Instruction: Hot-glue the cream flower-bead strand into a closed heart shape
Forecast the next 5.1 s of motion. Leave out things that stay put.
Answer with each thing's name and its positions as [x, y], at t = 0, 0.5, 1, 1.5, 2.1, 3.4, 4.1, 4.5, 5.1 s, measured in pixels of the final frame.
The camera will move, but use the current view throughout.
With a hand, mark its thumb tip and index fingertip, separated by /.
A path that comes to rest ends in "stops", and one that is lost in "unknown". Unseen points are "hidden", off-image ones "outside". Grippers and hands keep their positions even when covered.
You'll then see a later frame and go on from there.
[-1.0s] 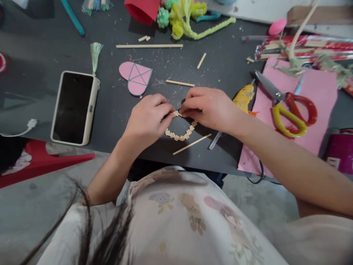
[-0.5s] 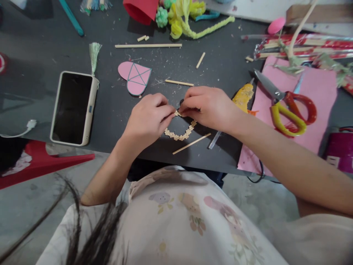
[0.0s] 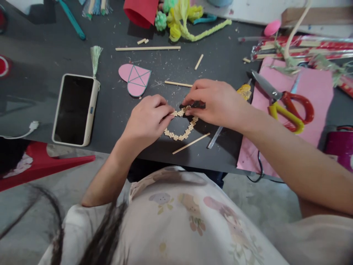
cream flower-bead heart strand: [179, 124] [179, 124] [178, 123] [178, 123] [178, 123] [180, 131] stops
left hand: [172, 114]/[173, 111] [174, 115]/[174, 114] [166, 117]/[167, 107] [151, 113]/[150, 116] [153, 115]/[154, 116] [165, 121]/[165, 120] [174, 122]/[175, 119] stops
right hand: [186, 110]/[182, 108] [186, 110]/[182, 112] [188, 112]/[183, 107] [215, 91]/[213, 98] [247, 66]/[252, 75] [193, 116]/[192, 114] [188, 121]/[186, 117] [188, 118]/[185, 121] [187, 117]/[184, 122]

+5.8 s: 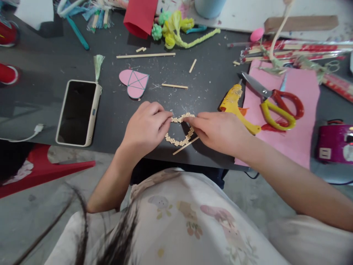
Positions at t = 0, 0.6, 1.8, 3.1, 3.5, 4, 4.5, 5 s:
left hand: [169, 118]/[172, 116] [166, 119]/[177, 116] [162, 135]/[172, 123] [161, 141]/[158, 145] [158, 145]/[154, 155] [172, 161]/[176, 158] [197, 185]/[196, 173] [180, 176]/[186, 180]
right hand: [197, 125]/[185, 123] [203, 116]/[191, 115] [201, 136]/[187, 123] [193, 147]/[191, 149] [189, 149]/[195, 158] [188, 174]/[178, 178] [194, 173]/[176, 169] [190, 174]/[173, 169]

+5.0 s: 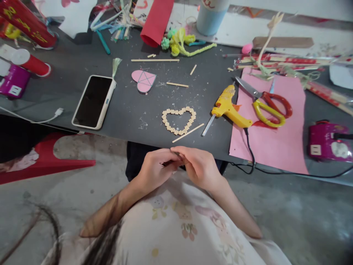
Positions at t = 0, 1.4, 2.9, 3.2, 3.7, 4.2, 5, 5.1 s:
thin wooden stick: [188, 133] [188, 133] [188, 133] [188, 133] [189, 133] [193, 136] [197, 131] [194, 133]
left hand: [177, 161]/[182, 165] [182, 163]/[182, 162] [172, 134]/[176, 130] [173, 133]/[176, 134] [173, 134]/[176, 134] [173, 134]/[176, 133] [178, 135]/[179, 135] [178, 135]/[178, 136]
right hand: [186, 156]/[171, 150] [184, 161]/[180, 164] [194, 135]/[192, 139] [191, 133]/[190, 136] [194, 133]/[191, 137] [202, 138]/[196, 139] [205, 134]/[196, 135] [204, 134]/[194, 133]

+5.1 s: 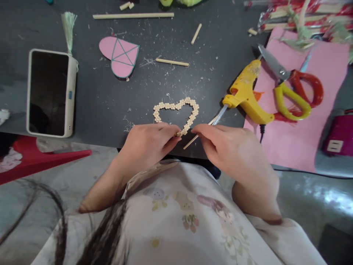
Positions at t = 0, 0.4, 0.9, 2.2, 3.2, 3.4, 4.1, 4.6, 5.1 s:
cream flower-bead heart strand: [176, 117] [175, 117] [176, 119] [175, 118] [176, 117] [176, 117] [177, 125] stops
left hand: [176, 137]/[176, 137] [175, 142]/[177, 139] [168, 114]/[168, 106] [170, 109]/[170, 108] [171, 109]/[171, 107] [171, 109]/[171, 106] [172, 115]/[172, 113] [169, 116]/[165, 107] [167, 115]/[167, 111]
right hand: [209, 136]/[196, 133] [200, 134]/[183, 129] [189, 108]/[184, 103] [186, 108]/[179, 108] [188, 106]/[182, 100] [188, 104]/[184, 100] [193, 110]/[186, 107] [193, 109]/[190, 107] [193, 112]/[190, 108]

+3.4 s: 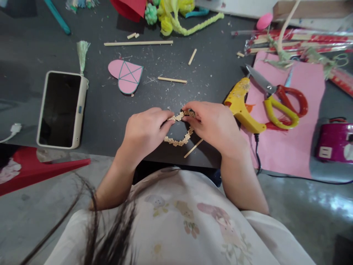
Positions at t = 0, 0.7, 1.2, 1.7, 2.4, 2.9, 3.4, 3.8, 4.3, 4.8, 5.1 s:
cream flower-bead heart strand: [178, 128] [178, 135] [177, 134] [178, 135] [176, 132] [175, 134] [177, 140] [178, 147] [178, 140] [175, 134] [174, 132]
left hand: [172, 120]/[172, 117] [173, 126]/[173, 124] [170, 127]/[166, 119] [169, 126]/[168, 123] [170, 122]/[168, 119] [169, 124]/[169, 121] [173, 131]/[169, 126] [174, 140]/[169, 132] [177, 139]/[170, 129] [173, 132]/[167, 123] [173, 130]/[165, 120]
right hand: [187, 115]/[184, 112] [192, 121]/[185, 118] [193, 121]/[190, 119] [192, 124]/[189, 119] [188, 117]/[182, 117] [187, 121]/[184, 123] [190, 126]/[189, 128] [192, 135]/[190, 134] [200, 130]/[192, 128] [189, 128]/[188, 128] [189, 126]/[187, 126]

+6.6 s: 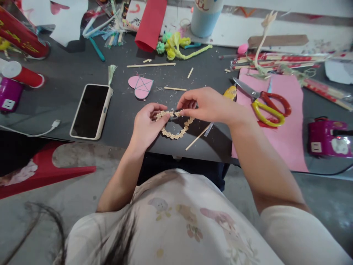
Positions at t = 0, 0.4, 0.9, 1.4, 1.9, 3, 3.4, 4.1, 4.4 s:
cream flower-bead heart strand: [174, 124] [174, 124] [173, 124] [171, 132] [173, 134] stops
left hand: [172, 116]/[167, 110] [173, 116]/[169, 111] [170, 119]/[166, 112] [167, 126]/[163, 119] [166, 127]/[166, 122] [163, 126]/[168, 125] [176, 124]/[176, 122] [170, 121]/[174, 113] [160, 121]/[164, 115]
right hand: [182, 113]/[178, 111] [178, 108]/[178, 112] [184, 114]/[177, 112] [181, 120]/[174, 120] [182, 125]/[175, 124] [191, 120]/[185, 121] [179, 118]/[178, 122] [197, 98]/[193, 100] [186, 111]/[182, 112]

